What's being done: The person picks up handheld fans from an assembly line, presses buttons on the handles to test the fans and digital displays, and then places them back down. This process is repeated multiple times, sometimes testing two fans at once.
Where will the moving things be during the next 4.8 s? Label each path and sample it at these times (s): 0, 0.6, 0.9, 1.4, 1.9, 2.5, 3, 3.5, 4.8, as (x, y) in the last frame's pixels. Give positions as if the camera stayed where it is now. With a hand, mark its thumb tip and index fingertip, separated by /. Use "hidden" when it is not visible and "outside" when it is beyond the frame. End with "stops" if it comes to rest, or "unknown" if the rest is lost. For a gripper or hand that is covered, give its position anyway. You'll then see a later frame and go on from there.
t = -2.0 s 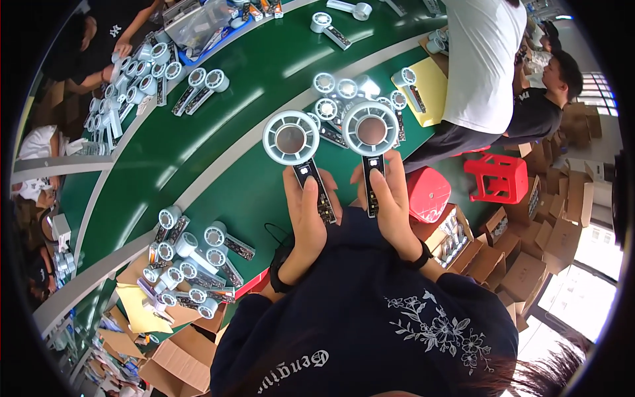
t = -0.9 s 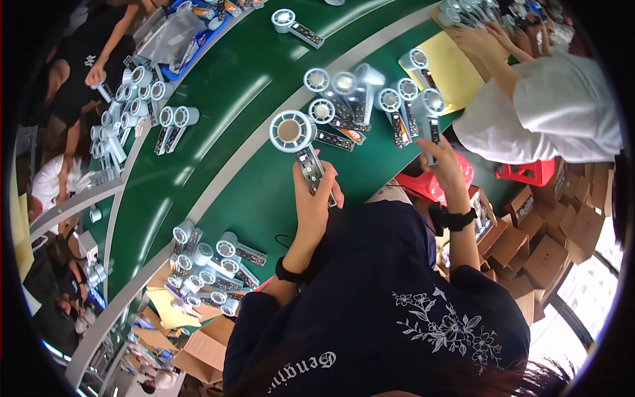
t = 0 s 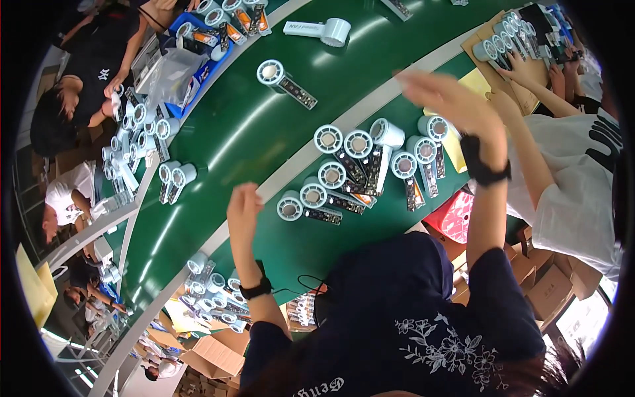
light blue handheld fan: (282, 81) (261, 93) (224, 144) (222, 260) (216, 339) (222, 333) (220, 346) (225, 359) (230, 347)
light blue handheld fan: (322, 32) (286, 62) (328, 68) (307, 76) (252, 291) (246, 333) (241, 341) (254, 338) (260, 331)
left hand: (256, 186)/(260, 186) (274, 108)/(266, 114) (237, 164)/(237, 169) (244, 234)/(247, 218) (248, 274)/(248, 246) (262, 310)/(253, 279) (262, 318)/(251, 289) (267, 323)/(254, 294) (263, 323)/(256, 289)
right hand: (407, 90)/(401, 77) (305, 62)/(307, 45) (320, 76)/(331, 70) (298, 87)/(304, 85) (305, 245)/(286, 228) (304, 296)/(290, 266) (293, 316)/(279, 278) (300, 321)/(286, 281) (298, 326)/(283, 288)

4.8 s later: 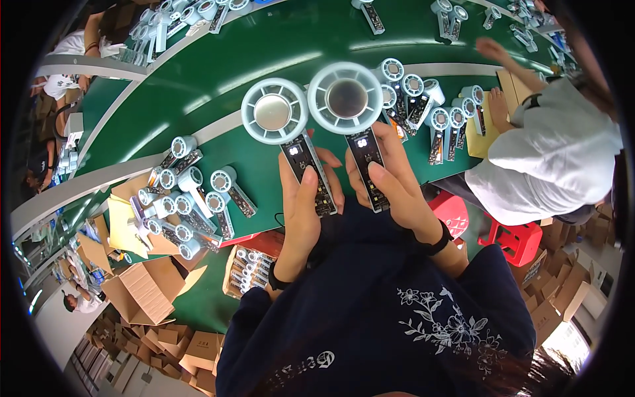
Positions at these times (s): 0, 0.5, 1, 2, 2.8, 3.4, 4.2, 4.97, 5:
light blue handheld fan: (286, 136) (285, 142) (296, 137) (316, 127) (444, 129) stops
light blue handheld fan: (353, 123) (350, 130) (357, 129) (377, 122) (474, 135) stops
light blue handheld fan: (368, 12) (368, 12) (368, 12) (368, 12) (368, 12) (368, 12) (241, 47) (356, 62) (359, 67)
light blue handheld fan: hidden hidden hidden hidden hidden hidden (432, 8) (425, 54) (423, 60)
right hand: (371, 165)/(357, 125) (366, 154)/(355, 129) (370, 154)/(358, 130) (388, 147)/(376, 123) (458, 147)/(460, 144) (470, 133)/(470, 135) (424, 5)/(434, 12) (443, 74)/(426, 80) (440, 81)/(423, 86)

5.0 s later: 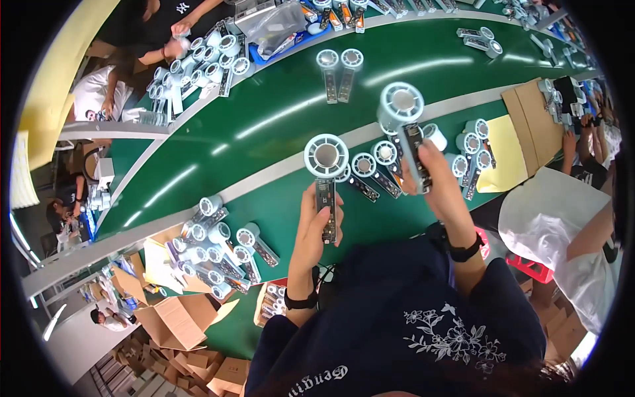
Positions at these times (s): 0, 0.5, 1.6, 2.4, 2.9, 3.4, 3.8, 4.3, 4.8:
light blue handheld fan: (326, 175) (284, 238) (276, 245) (296, 261) (344, 249) (394, 237) (401, 238) (385, 236) (371, 239)
light blue handheld fan: (407, 124) (351, 205) (344, 233) (363, 259) (400, 244) (440, 231) (446, 229) (434, 227) (426, 247)
left hand: (321, 204)/(324, 183) (303, 256)/(299, 223) (295, 264)/(298, 230) (300, 277)/(315, 250) (340, 274)/(348, 238) (387, 267)/(386, 229) (397, 266)/(397, 231) (377, 254)/(380, 229) (368, 259)/(369, 223)
right hand: (425, 144)/(409, 151) (371, 235)/(355, 212) (358, 262)/(351, 231) (369, 285)/(370, 250) (399, 274)/(399, 238) (434, 264)/(433, 230) (442, 259)/(444, 227) (430, 250)/(431, 230) (419, 264)/(430, 239)

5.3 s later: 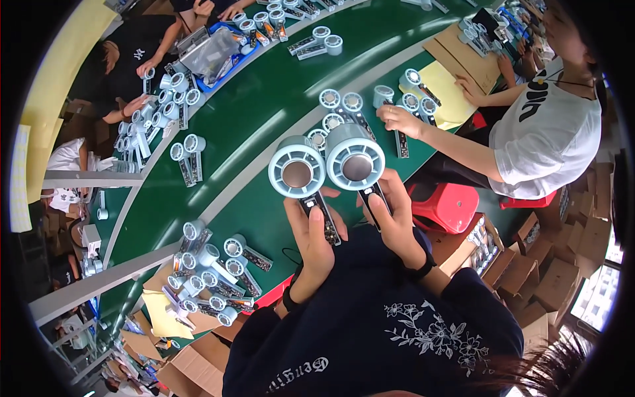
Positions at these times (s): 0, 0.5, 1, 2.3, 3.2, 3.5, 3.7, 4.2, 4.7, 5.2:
light blue handheld fan: (304, 187) (320, 142) (364, 112) (369, 104) (369, 104) (369, 104) (369, 104) hidden hidden hidden
light blue handheld fan: (360, 176) (368, 139) (398, 127) (385, 116) (385, 116) (385, 116) (385, 116) hidden hidden hidden
light blue handheld fan: (241, 273) (241, 273) (241, 273) (241, 273) (252, 269) (244, 231) (271, 178) (311, 153) (308, 164) (309, 168)
light blue handheld fan: (244, 251) (244, 251) (244, 251) (244, 251) (232, 234) (273, 156) (348, 114) (388, 116) (367, 130) (369, 134)
left hand: (313, 206)/(310, 185) (328, 159)/(325, 148) (367, 126)/(366, 128) (244, 265)/(233, 265) (256, 265)/(256, 265) (253, 239)/(253, 232) (279, 201)/(280, 179) (327, 189)/(318, 163) (331, 200)/(317, 167) (331, 201)/(318, 170)
right hand: (370, 195)/(366, 175) (375, 157)/(372, 139) (406, 148)/(404, 138) (277, 247)/(275, 235) (234, 242)/(242, 241) (283, 173)/(290, 182) (355, 145)/(343, 150) (407, 153)/(378, 141) (391, 167)/(363, 144) (397, 173)/(363, 144)

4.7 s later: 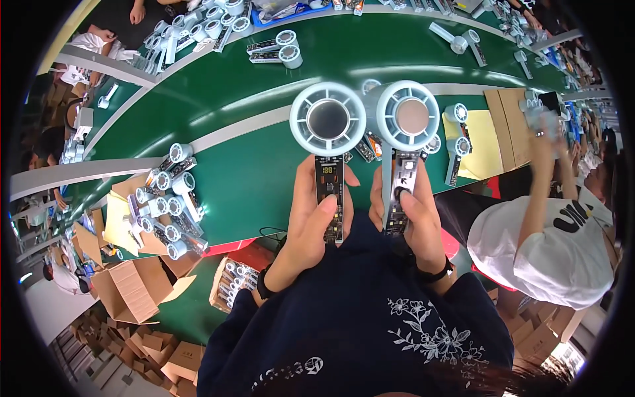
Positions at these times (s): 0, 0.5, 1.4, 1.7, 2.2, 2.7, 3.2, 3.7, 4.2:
light blue handheld fan: (328, 144) (327, 149) (327, 155) (341, 129) (489, 103) (491, 121) (490, 134) stops
light blue handheld fan: (405, 141) (407, 147) (404, 149) (437, 148) (542, 179) (547, 173) (525, 114) (512, 87) (507, 88)
left hand: (332, 192)/(333, 149) (331, 193)/(332, 153) (332, 203)/(331, 158) (339, 167)/(343, 142) (479, 121)/(470, 122) (481, 125)/(472, 116) (359, 14)/(366, 3) (330, 33)/(342, 24) (343, 35)/(350, 22)
right hand: (409, 190)/(390, 151) (412, 200)/(390, 151) (415, 199)/(390, 152) (422, 198)/(402, 152) (492, 208)/(489, 174) (519, 198)/(508, 177) (502, 145)/(489, 126) (485, 119)/(475, 99) (480, 126)/(472, 104)

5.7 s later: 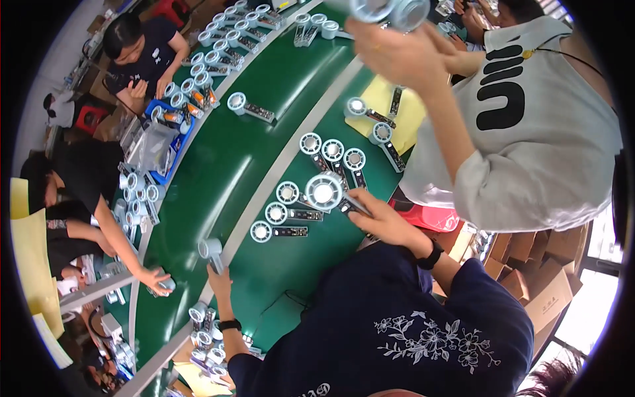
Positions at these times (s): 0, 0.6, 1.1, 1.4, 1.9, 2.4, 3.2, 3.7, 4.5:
light blue handheld fan: (334, 198) (385, 87) (395, 93) (386, 150) (365, 177) stops
light blue handheld fan: (212, 254) (230, 215) (260, 249) (268, 275) (265, 289) (221, 300) (223, 312) (253, 319) (246, 308)
light blue handheld fan: (247, 106) (247, 106) (247, 106) (247, 106) (247, 106) (236, 134) (282, 211) (289, 208) (300, 203)
left hand: (224, 269)/(210, 261) (233, 232)/(218, 228) (262, 266)/(245, 264) (273, 284)/(268, 285) (273, 291)/(280, 283) (247, 303)/(248, 288) (254, 312)/(246, 284) (284, 327)/(277, 302) (276, 320)/(264, 287)
right hand: (353, 214)/(348, 199) (374, 99)/(377, 99) (384, 110)/(380, 105) (379, 167)/(380, 158) (348, 160)/(357, 154) (229, 158)/(235, 140) (291, 265)/(270, 250) unknown

